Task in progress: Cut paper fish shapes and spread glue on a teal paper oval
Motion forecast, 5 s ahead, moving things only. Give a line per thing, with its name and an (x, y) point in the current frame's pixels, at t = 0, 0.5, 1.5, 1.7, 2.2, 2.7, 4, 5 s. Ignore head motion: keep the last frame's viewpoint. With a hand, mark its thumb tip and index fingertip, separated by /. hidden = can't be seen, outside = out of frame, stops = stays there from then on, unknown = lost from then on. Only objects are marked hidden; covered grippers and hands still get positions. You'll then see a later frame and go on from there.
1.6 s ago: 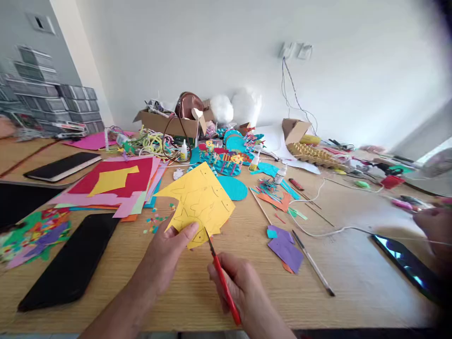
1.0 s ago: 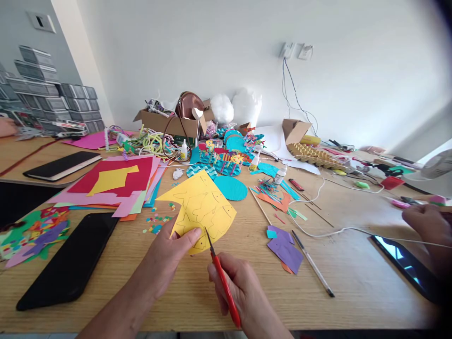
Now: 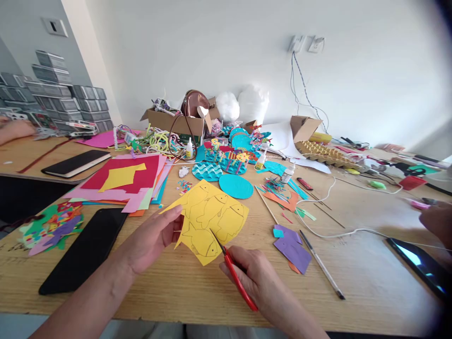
red-handled scissors: (234, 272) (236, 268) (258, 266) (271, 223) (262, 218) (248, 234) (232, 275) (231, 275)
yellow paper sheet with fish drawings: (208, 218) (203, 217) (199, 210) (208, 223) (224, 202) (205, 199) (207, 211) (210, 213)
left hand: (185, 207)/(198, 205) (193, 212)/(202, 206) (199, 220)/(204, 212) (206, 230)/(211, 226) (192, 203)/(210, 205) (208, 218)/(206, 208) (207, 220)/(209, 213) (208, 231)/(215, 218)
right hand: (220, 260)/(236, 278) (222, 259)/(238, 276) (241, 257)/(252, 274) (256, 223)/(253, 225) (244, 214)/(245, 216) (236, 224)/(234, 236) (215, 258)/(226, 284) (215, 262)/(229, 288)

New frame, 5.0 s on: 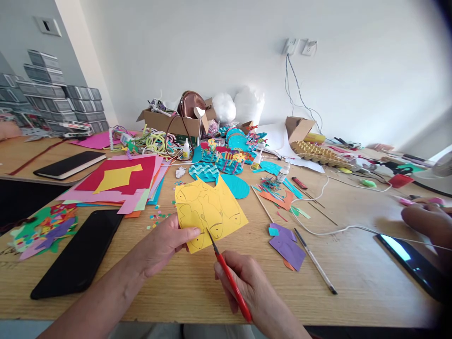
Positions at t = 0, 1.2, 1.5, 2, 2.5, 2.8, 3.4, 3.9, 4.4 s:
red-handled scissors: (227, 273) (227, 280) (226, 280) (225, 278) (225, 278) (224, 278) (227, 283) (226, 284) (225, 286)
yellow paper sheet with fish drawings: (206, 213) (205, 225) (208, 229) (209, 229) (210, 228) (209, 227) (210, 229) stops
left hand: (204, 230)/(211, 217) (205, 231)/(212, 223) (204, 235)/(215, 225) (207, 235)/(216, 225) (208, 238)/(219, 228) (204, 231)/(213, 224) (208, 236)/(217, 229) (209, 236)/(217, 229) (209, 242)/(220, 236)
right hand: (211, 261)/(225, 286) (211, 267)/(223, 294) (211, 268)/(219, 294) (209, 268)/(223, 293) (208, 269)/(223, 291) (208, 271)/(223, 292) (211, 265)/(216, 293) (208, 267)/(220, 293) (207, 266)/(218, 295)

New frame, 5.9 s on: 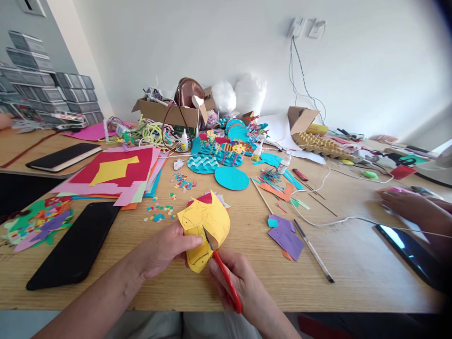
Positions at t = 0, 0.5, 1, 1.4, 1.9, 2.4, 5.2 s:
red-handled scissors: (222, 269) (223, 270) (237, 273) (251, 222) (238, 209) (234, 213) (272, 209)
yellow paper sheet with fish drawings: (205, 225) (203, 227) (213, 218) (213, 218) (213, 218) (213, 218) (237, 198)
small yellow paper fish piece: hidden hidden (200, 253) (200, 218) (185, 203) (191, 204) (208, 209)
left hand: (206, 241)/(215, 227) (207, 243)/(215, 230) (205, 239)/(207, 231) (211, 213)/(204, 214) (189, 194)/(188, 194) (198, 199)/(200, 199) unknown
right hand: (206, 258)/(217, 283) (208, 256)/(217, 283) (220, 258)/(231, 282) (239, 229)/(241, 225) (234, 214)/(233, 213) (231, 219)/(231, 215) (252, 204)/(258, 209)

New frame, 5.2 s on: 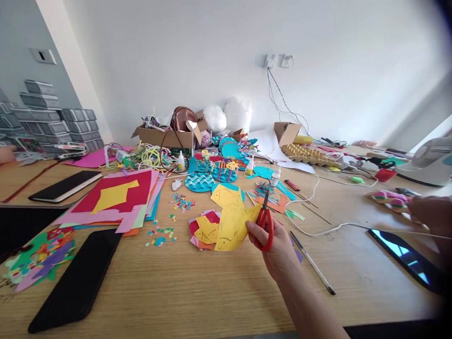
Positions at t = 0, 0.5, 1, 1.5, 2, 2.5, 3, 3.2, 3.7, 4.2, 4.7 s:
red-handled scissors: (266, 224) (265, 224) (271, 221) (256, 229) (235, 289) (233, 287) stops
yellow paper sheet with fish drawings: (232, 218) (229, 219) (235, 219) (214, 220) (202, 211) (204, 214) (203, 217) (202, 218) (204, 221) (205, 224) (207, 227)
right hand: (247, 221)/(253, 226) (245, 223)/(253, 229) (251, 221)/(257, 223) (241, 225)/(245, 232) (223, 275)/(234, 300) (219, 270)/(231, 296) (216, 272)/(232, 296) stops

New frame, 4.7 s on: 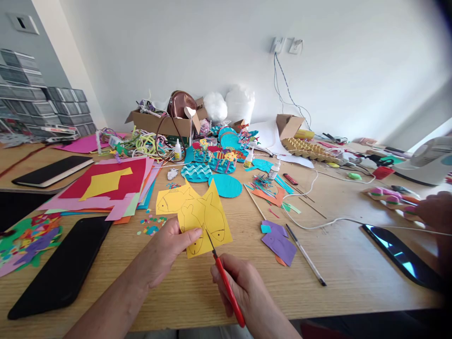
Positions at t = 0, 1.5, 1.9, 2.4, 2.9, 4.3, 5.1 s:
red-handled scissors: (223, 277) (227, 279) (227, 280) (227, 283) (225, 285) stops
yellow paper sheet with fish drawings: (200, 218) (206, 224) (205, 226) (205, 229) (203, 233) (202, 237) (204, 244)
left hand: (207, 228)/(213, 214) (214, 234)/(220, 219) (215, 239)/(223, 226) (209, 233)/(213, 226) (208, 234)/(215, 232) (209, 234)/(214, 239) (213, 242)/(220, 239)
right hand: (206, 265)/(222, 289) (214, 263)/(220, 289) (211, 267)/(222, 295) (211, 268)/(226, 297) (208, 268)/(220, 297) (210, 273)/(223, 302) (213, 268)/(220, 302)

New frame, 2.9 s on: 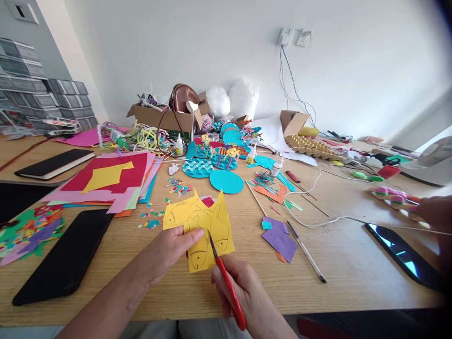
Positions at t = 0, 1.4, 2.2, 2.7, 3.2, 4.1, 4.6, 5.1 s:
red-handled scissors: (225, 279) (226, 280) (227, 282) (227, 281) (228, 280) (234, 283) (238, 289) (239, 291)
yellow paper sheet with fish drawings: (203, 228) (203, 231) (205, 239) (206, 240) (206, 242) (198, 245) (197, 250) (199, 252)
left hand: (209, 229)/(216, 227) (210, 229)/(215, 234) (213, 237)/(221, 234) (215, 235)/(218, 239) (216, 238)/(214, 250) (209, 240)/(210, 243) (209, 247)/(211, 246) (211, 250)/(209, 250)
right hand: (208, 262)/(220, 291) (210, 267)/(223, 296) (213, 263)/(220, 296) (213, 262)/(218, 292) (216, 261)/(219, 291) (219, 268)/(233, 293) (221, 277)/(241, 298) (223, 282)/(243, 303)

